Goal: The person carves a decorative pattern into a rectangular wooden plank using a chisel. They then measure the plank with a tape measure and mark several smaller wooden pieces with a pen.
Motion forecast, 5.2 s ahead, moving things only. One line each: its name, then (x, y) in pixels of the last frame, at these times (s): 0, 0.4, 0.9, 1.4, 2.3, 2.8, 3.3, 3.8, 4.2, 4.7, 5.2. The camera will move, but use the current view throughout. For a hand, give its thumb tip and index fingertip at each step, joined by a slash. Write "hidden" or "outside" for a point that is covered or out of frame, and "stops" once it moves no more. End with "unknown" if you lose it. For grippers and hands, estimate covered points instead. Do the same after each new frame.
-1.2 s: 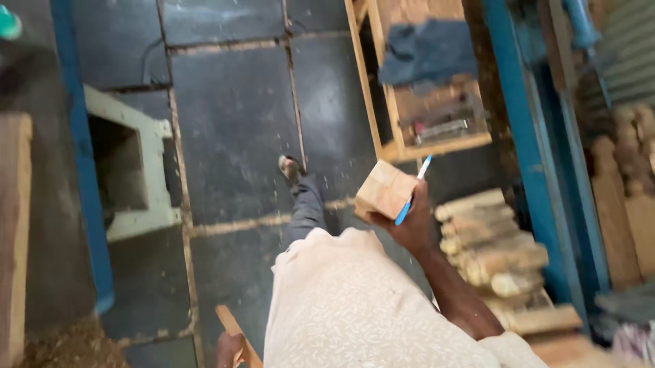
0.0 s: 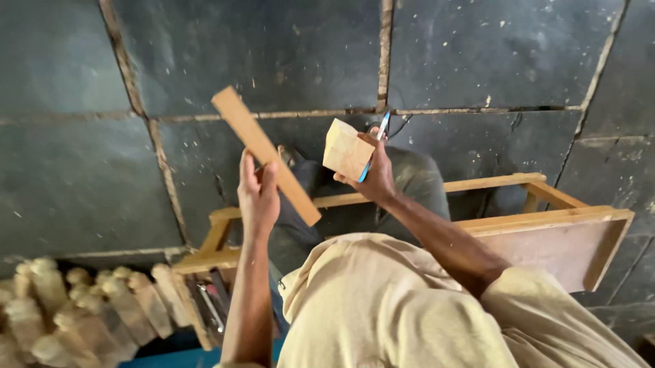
flat wooden strip: (266, 155) (307, 191) (350, 205) (355, 199) (350, 193) (352, 191) (351, 188) stops
square wooden block: (348, 150) (352, 184) (365, 188) (366, 176) (362, 183) stops
blue and white pen: (374, 147) (367, 171) (370, 173) (371, 164) (384, 173) (394, 176) (390, 179) (389, 182) (389, 184) (385, 221) (386, 190)
left hand: (271, 163)/(258, 145) (311, 197)/(298, 176) (350, 203)/(348, 188) (357, 199)/(352, 185) (351, 191)/(345, 177) (353, 190)/(349, 175) (351, 186)/(347, 177) (351, 183)/(345, 173) stops
right hand: (337, 175)/(368, 132) (356, 205)/(351, 168) (376, 199)/(355, 167) (372, 192)/(358, 160) (370, 184)/(370, 167) (386, 177)/(378, 165) (380, 179)/(377, 169) (379, 180)/(376, 173) (378, 184)/(375, 176) (375, 222)/(373, 215) (376, 192)/(374, 186)

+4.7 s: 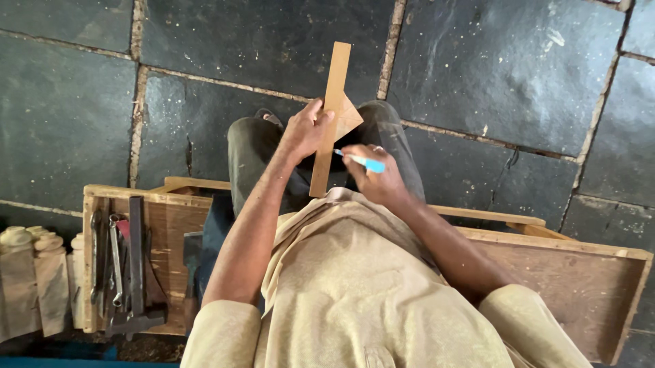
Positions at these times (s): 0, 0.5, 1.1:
flat wooden strip: (330, 120) (331, 121) (145, 137)
blue and white pen: (360, 160) (367, 114) (286, 138)
left hand: (330, 113)/(326, 105) (330, 114)/(328, 107) (132, 137)/(135, 123)
right hand: (348, 158)/(348, 150) (356, 112)/(355, 108) (292, 150)/(290, 144)

